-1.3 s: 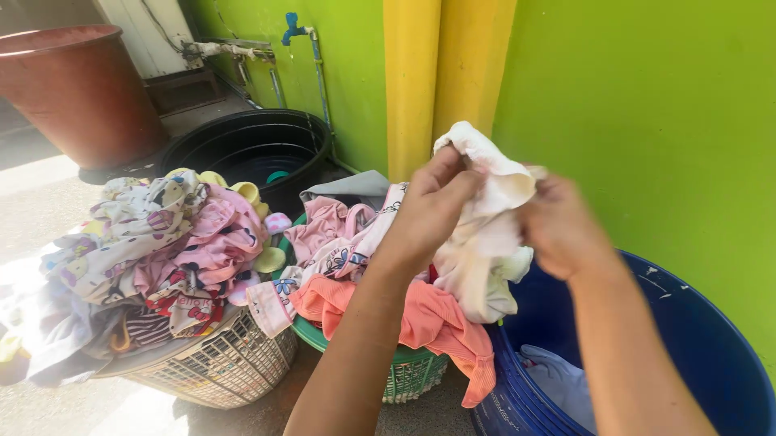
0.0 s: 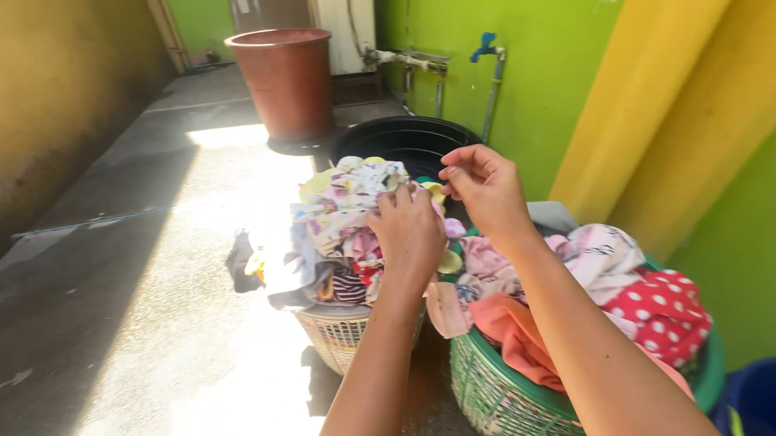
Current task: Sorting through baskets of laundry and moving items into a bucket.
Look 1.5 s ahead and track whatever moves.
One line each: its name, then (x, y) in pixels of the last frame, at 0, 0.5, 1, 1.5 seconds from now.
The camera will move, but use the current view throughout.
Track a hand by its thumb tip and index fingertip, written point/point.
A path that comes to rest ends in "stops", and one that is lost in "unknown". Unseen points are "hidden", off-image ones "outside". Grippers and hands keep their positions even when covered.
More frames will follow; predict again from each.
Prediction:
white garment with colorful cartoon print: (354, 200) (429, 131) outside outside
coral orange garment: (515, 337) (515, 337) (515, 337) (536, 352)
red polka dot garment: (657, 312) (657, 312) (657, 312) (571, 272)
pale pink garment with script print: (600, 260) (600, 260) (585, 253) (513, 232)
left hand: (431, 219)/(427, 202) (437, 158)/(435, 130) (618, 338)/(627, 243) (505, 259)/(513, 238)
right hand: (446, 172)/(441, 165) (420, 186)/(427, 151) outside (703, 372)/(696, 284)

